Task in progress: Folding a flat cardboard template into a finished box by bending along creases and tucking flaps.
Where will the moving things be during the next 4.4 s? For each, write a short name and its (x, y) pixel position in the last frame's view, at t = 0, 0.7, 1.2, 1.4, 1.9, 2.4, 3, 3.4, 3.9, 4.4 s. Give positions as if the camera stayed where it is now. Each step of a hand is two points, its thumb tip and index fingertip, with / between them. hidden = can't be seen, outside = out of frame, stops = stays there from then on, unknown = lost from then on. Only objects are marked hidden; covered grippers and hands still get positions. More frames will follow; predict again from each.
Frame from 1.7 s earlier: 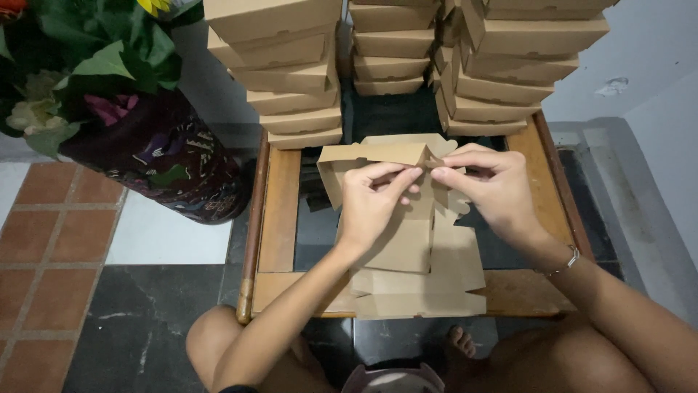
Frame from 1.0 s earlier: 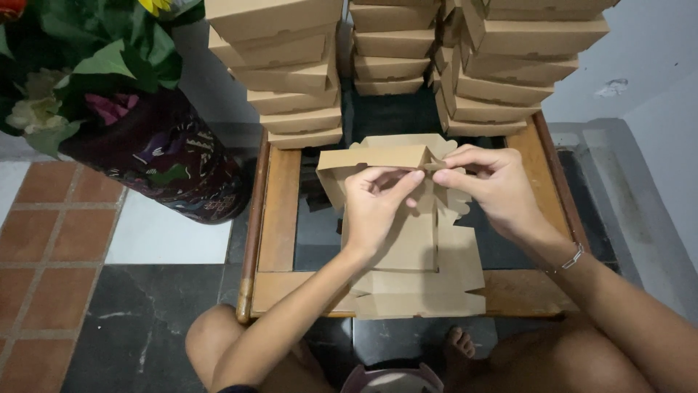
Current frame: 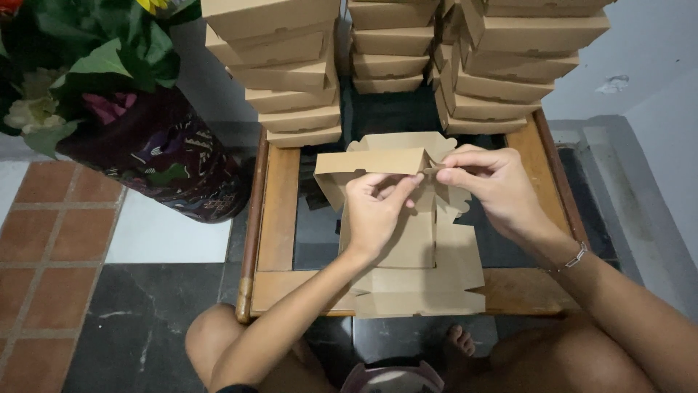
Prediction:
left hand: (420, 178)/(417, 170) (421, 180)/(418, 173) (422, 181)/(417, 171) (425, 186)/(420, 178) (417, 182)/(416, 177) (423, 186)/(423, 176) (420, 185)/(422, 174) (424, 186)/(424, 175) (427, 189)/(429, 191) (420, 191)/(416, 180)
right hand: (433, 178)/(435, 170) (433, 172)/(435, 169) (433, 174)/(436, 171) (432, 176)/(436, 172) (432, 177)/(429, 175) (433, 179)/(429, 178) (431, 182)/(428, 177) (434, 180)/(434, 180) (434, 182)/(432, 183) (428, 191)/(431, 184)

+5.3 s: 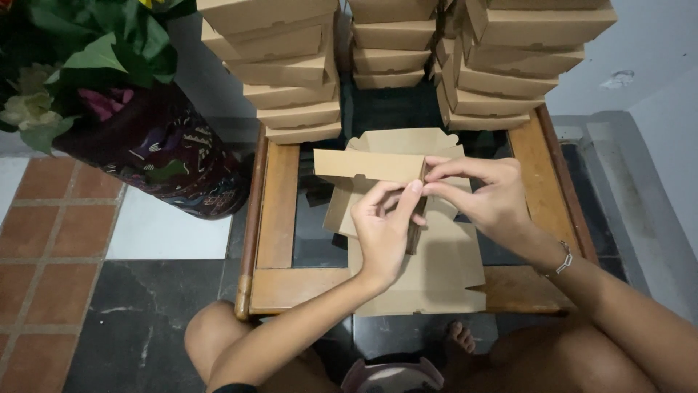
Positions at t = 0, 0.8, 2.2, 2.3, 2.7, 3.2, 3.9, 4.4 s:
brown cardboard clamshell box: (371, 199) (433, 247) (428, 206) (432, 201) (435, 197) stops
left hand: (419, 183)/(422, 186) (409, 191)/(405, 167) (370, 180)/(375, 180) (373, 180)/(379, 179) (377, 180)/(381, 178) (373, 172)/(376, 171) (367, 162)/(377, 160) (368, 172)/(379, 162)
right hand: (426, 186)/(429, 182) (415, 183)/(407, 181) (428, 166)/(421, 160) (402, 182)/(402, 177) (395, 172)/(394, 177) (386, 169)/(388, 175) (383, 172)/(383, 178) (380, 177)/(379, 177)

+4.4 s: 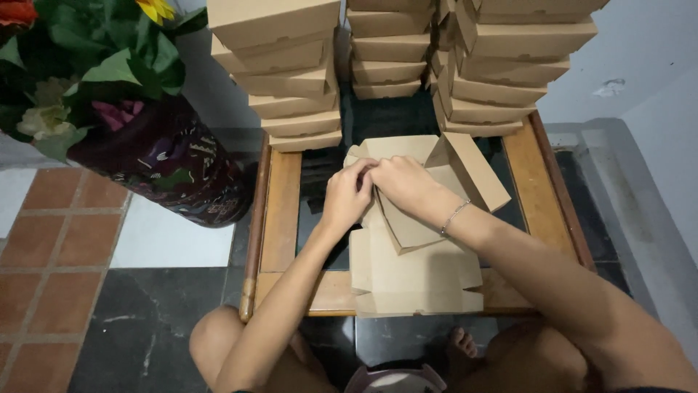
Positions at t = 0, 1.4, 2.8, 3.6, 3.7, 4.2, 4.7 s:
brown cardboard clamshell box: (438, 194) (443, 197) (452, 216) (405, 172) (398, 163) (426, 182) (438, 177)
left hand: (370, 172)/(380, 163) (385, 181)/(390, 180) (375, 175)/(380, 158) (338, 153)/(361, 145) (335, 144)/(359, 141) (358, 153)/(370, 129) (428, 236)/(375, 129)
right hand: (381, 179)/(380, 179) (411, 245)/(429, 249) (494, 163)/(488, 160) (485, 158)/(476, 89) (490, 204)/(475, 90) (452, 231)/(453, 115) (483, 228)/(473, 110)

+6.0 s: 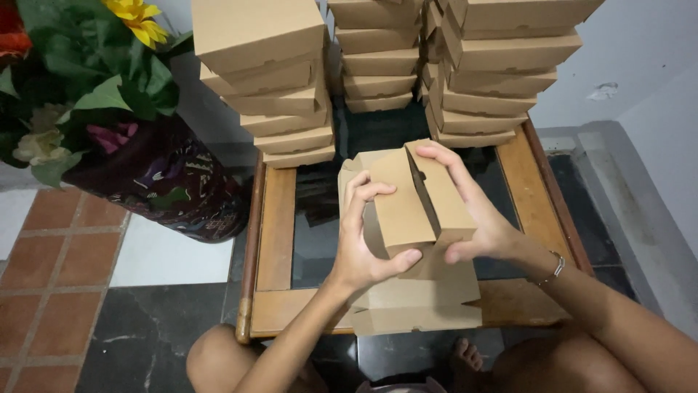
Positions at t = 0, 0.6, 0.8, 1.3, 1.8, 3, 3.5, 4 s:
brown cardboard clamshell box: (419, 205) (420, 205) (419, 205) (407, 196) (395, 194) (402, 183) (408, 186) (416, 198)
left hand: (421, 259)/(390, 193) (424, 253)/(397, 189) (425, 253)/(398, 191) (426, 243)/(390, 181) (393, 205)/(344, 145) (402, 222)/(390, 173) (414, 229)/(401, 160) (408, 241)/(415, 168)
right hand: (446, 276)/(417, 148) (449, 272)/(412, 156) (449, 274)/(412, 157) (429, 250)/(411, 146) (413, 216)/(423, 141) (412, 224)/(402, 178) (413, 225)/(415, 175) (426, 239)/(423, 187)

